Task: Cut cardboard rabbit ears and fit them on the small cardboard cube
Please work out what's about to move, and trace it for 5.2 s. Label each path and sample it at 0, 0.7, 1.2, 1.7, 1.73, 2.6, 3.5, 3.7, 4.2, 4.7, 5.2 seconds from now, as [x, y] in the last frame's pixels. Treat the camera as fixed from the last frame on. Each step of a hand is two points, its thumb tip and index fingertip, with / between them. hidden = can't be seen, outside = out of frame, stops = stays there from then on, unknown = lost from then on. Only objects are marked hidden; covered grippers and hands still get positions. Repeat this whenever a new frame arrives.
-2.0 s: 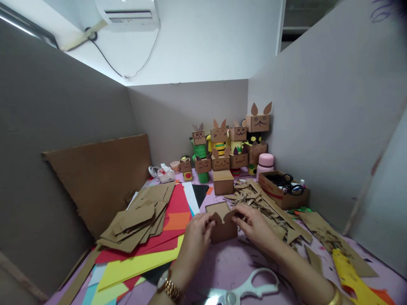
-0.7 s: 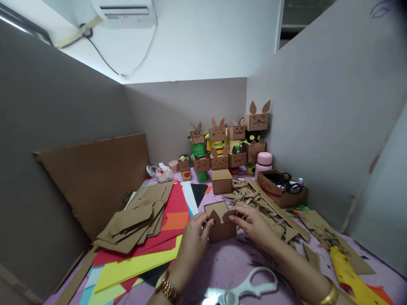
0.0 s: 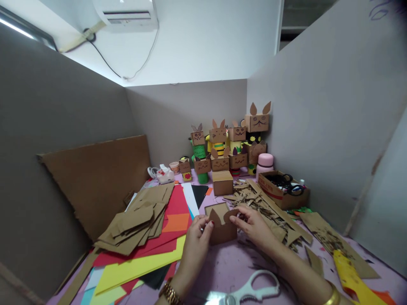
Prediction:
left hand: [213, 221]/[217, 226] [210, 216]/[215, 222] [211, 220]/[216, 221] [209, 217]/[210, 221] [208, 217]/[209, 222] [213, 220]/[208, 222] [215, 220]/[211, 222] [214, 223]/[213, 224] stops

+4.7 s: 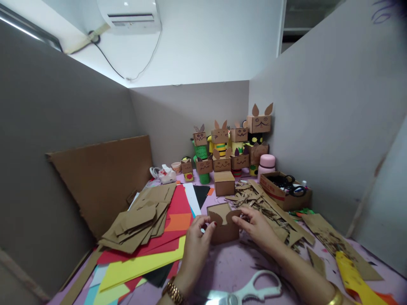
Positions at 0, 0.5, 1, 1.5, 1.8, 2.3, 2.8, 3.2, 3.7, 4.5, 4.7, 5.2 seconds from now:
leaf-shaped cardboard ear: [216, 218] [217, 217] [217, 218] [216, 217] [216, 217] [218, 217] [214, 225] [211, 232] [226, 258] [227, 266] stops
leaf-shaped cardboard ear: [233, 217] [231, 214] [231, 215] [231, 215] [231, 215] [231, 215] [234, 209] [233, 248] [235, 260] [229, 265] [229, 268] [232, 261]
right hand: [234, 218]/[230, 220] [235, 223]/[231, 219] [234, 217]/[239, 225] [233, 218]/[239, 225] [233, 217]/[237, 224] [234, 218]/[237, 225] [236, 211]/[239, 220] [237, 248]/[240, 258] [238, 250]/[238, 260] [230, 262]/[235, 272] [227, 265]/[231, 273] [227, 263]/[232, 282]

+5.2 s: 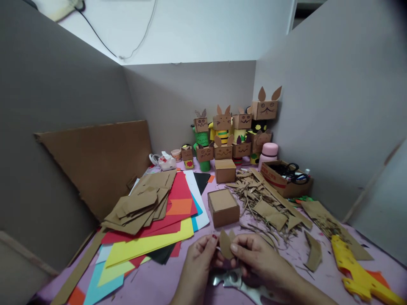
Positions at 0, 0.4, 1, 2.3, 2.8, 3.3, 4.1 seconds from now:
leaf-shaped cardboard ear: [225, 245] [223, 244] [202, 225] [195, 228] [206, 236] stops
white-handled scissors: [239, 281] [239, 281] [236, 279] hidden hidden hidden [233, 246]
left hand: [221, 236]/[225, 248] [225, 241]/[224, 247] [204, 224]/[198, 229] [200, 224]/[195, 227] [212, 233]/[206, 237] [215, 234]/[205, 242] [214, 234]/[208, 238]
right hand: [228, 244]/[232, 260] [229, 244]/[238, 261] [263, 277]/[249, 277] unknown

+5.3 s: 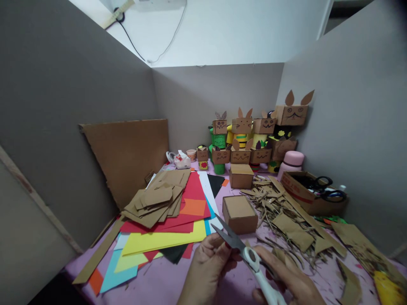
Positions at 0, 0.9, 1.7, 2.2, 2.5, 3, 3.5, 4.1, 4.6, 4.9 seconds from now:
leaf-shaped cardboard ear: [223, 243] [218, 239] [222, 237] [221, 239] [217, 235] [227, 248] [229, 250] [232, 258] [230, 253] [230, 249]
left hand: [234, 244]/[232, 243] [232, 242]/[229, 248] [229, 236]/[227, 245] [232, 238]/[229, 246] [227, 233]/[224, 248] [232, 241]/[233, 262] [230, 243]/[232, 259] [235, 243]/[240, 264] [228, 240]/[233, 253] [228, 237]/[232, 253]
right hand: [257, 291]/[249, 249] [265, 287]/[250, 249] [259, 287]/[246, 252] [260, 287]/[248, 251] [261, 282]/[249, 246] [262, 292]/[245, 254] [262, 292]/[245, 254] [260, 291]/[247, 252] [259, 290]/[247, 252] [257, 288]/[244, 250]

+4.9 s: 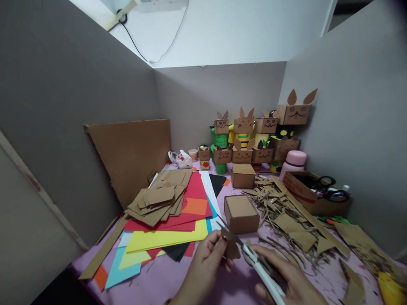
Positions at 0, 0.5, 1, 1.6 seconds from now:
leaf-shaped cardboard ear: [231, 247] [233, 252] [233, 252] [235, 256]
left hand: [229, 236]/[233, 251] [231, 239]/[235, 252] [231, 239]/[237, 251] [236, 241]/[239, 258]
right hand: [258, 287]/[245, 249] [262, 288]/[248, 251] [264, 286]/[249, 251] [268, 285]/[250, 251]

